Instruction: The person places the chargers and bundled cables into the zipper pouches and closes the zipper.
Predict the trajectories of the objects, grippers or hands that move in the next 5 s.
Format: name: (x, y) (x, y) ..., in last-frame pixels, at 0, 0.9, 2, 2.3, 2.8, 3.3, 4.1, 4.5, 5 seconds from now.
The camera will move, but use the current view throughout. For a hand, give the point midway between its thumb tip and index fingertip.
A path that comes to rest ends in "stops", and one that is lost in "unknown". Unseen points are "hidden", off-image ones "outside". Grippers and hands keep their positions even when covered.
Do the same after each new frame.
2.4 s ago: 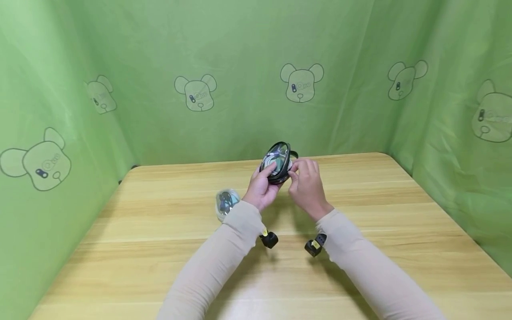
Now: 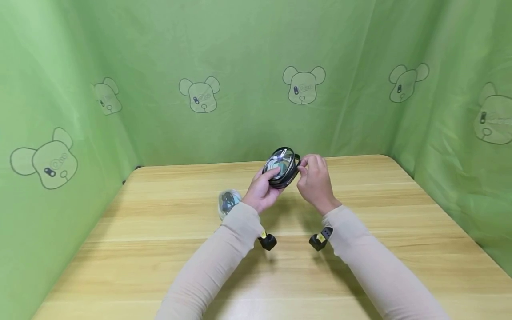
left hand: (290, 164) (289, 166) (285, 159) (286, 160) (286, 161) (285, 162) (284, 162) (282, 163) (278, 166)
right hand: (314, 167) (313, 167) (302, 172) (302, 172) (303, 170) (302, 172) (307, 167) stops

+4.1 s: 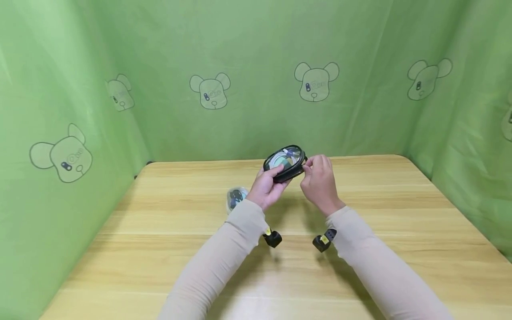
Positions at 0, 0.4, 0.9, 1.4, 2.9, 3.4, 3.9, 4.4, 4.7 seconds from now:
left hand: (293, 161) (292, 162) (288, 165) (287, 164) (287, 162) (288, 163) (288, 163) (283, 162) (283, 159)
right hand: (318, 167) (319, 166) (321, 167) (315, 171) (309, 176) (312, 173) (313, 173) (309, 174) (304, 175)

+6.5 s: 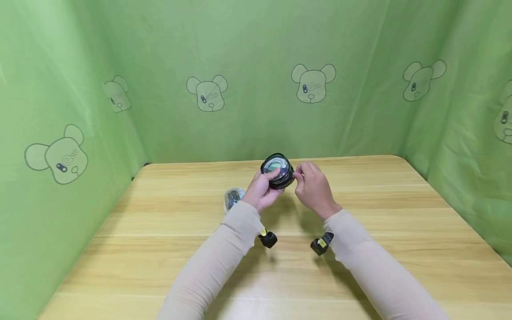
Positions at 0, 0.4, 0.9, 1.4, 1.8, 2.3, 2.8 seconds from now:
black zipper pouch with clear top: (278, 171) (279, 171) (280, 171) (277, 173) (282, 184) (288, 203) (288, 211)
left hand: (288, 164) (291, 165) (290, 165) (287, 167) (290, 178) (296, 196) (298, 204)
right hand: (308, 174) (310, 172) (310, 172) (316, 167) (322, 167) (328, 171) (330, 172)

